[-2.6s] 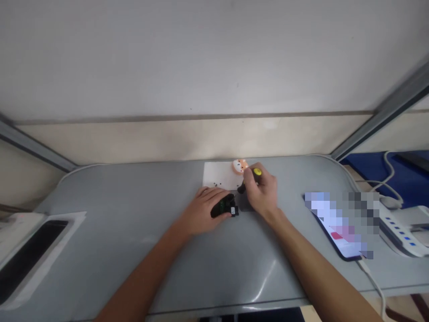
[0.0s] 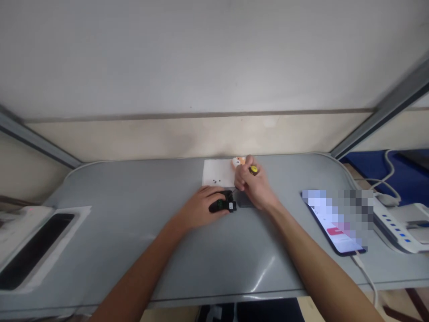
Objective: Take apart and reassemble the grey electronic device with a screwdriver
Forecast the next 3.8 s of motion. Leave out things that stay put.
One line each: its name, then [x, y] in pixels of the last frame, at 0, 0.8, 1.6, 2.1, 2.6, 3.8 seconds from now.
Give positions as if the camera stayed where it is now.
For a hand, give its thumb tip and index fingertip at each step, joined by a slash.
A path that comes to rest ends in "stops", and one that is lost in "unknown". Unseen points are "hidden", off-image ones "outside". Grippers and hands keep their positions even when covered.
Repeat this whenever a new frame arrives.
black and yellow screwdriver: [248, 174] [248, 172] [252, 171] [260, 169] [259, 170] [250, 174]
left hand: [227, 210]/[227, 203] [228, 210]/[228, 203] [231, 211]/[231, 204] [216, 193]/[220, 191] [220, 194]/[222, 189] [213, 188]/[220, 189]
right hand: [242, 164]/[248, 172] [242, 162]/[246, 170] [261, 152]/[255, 163] [269, 157]/[267, 163] [271, 157]/[266, 164] [263, 164]/[256, 168]

